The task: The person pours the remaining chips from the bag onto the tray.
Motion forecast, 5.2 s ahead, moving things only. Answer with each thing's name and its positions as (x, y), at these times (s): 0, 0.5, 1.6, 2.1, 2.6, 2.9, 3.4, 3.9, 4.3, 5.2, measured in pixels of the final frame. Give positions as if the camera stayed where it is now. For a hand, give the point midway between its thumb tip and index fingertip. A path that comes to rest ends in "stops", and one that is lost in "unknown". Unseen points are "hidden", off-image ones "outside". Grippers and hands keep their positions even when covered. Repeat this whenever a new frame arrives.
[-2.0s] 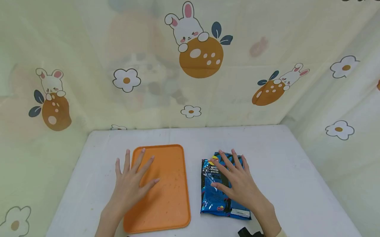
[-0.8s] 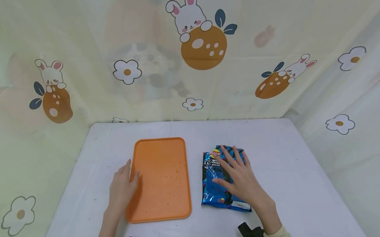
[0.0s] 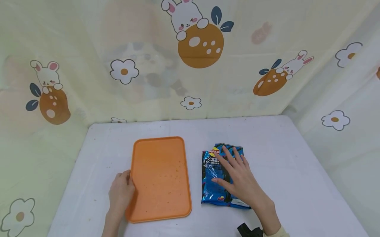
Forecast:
blue chip bag: (224, 176) (224, 176) (224, 174) (224, 173) (223, 173) (223, 172) (223, 166) (214, 152) (201, 145) (178, 155)
right hand: (220, 165) (233, 166) (240, 185) (241, 183) (243, 182) (243, 181) (243, 177) (235, 167) (226, 159) (202, 158)

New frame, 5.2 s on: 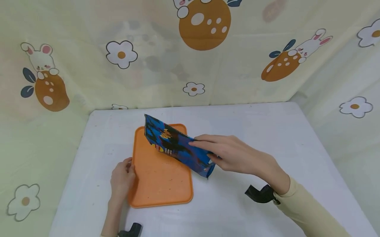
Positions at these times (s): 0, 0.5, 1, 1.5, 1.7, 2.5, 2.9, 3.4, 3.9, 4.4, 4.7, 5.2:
blue chip bag: (179, 146) (173, 151) (173, 155) (177, 155) (178, 154) (175, 153) (179, 154) (180, 150) (177, 148) stops
right hand: (205, 149) (197, 152) (197, 153) (198, 152) (199, 151) (198, 151) (200, 150) (203, 148) stops

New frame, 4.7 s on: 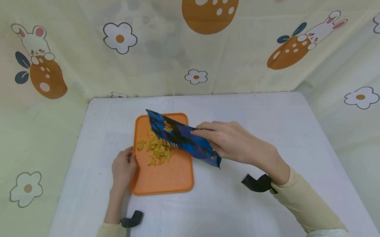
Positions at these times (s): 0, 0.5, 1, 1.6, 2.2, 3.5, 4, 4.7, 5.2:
blue chip bag: (183, 138) (182, 137) (183, 136) (193, 135) (205, 140) (246, 138) (261, 135) (250, 136) (238, 136)
right hand: (206, 136) (206, 137) (206, 135) (219, 136) (230, 148) (269, 150) (281, 148) (267, 147) (253, 146)

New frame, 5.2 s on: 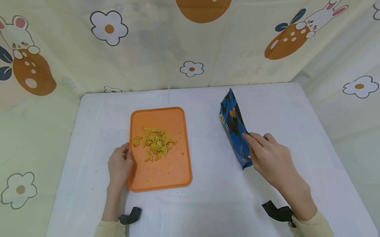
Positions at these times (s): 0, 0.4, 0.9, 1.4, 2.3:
blue chip bag: (236, 130) (229, 131) (225, 127) (216, 137) (218, 140)
right hand: (251, 140) (242, 141) (229, 143) (212, 154) (203, 156)

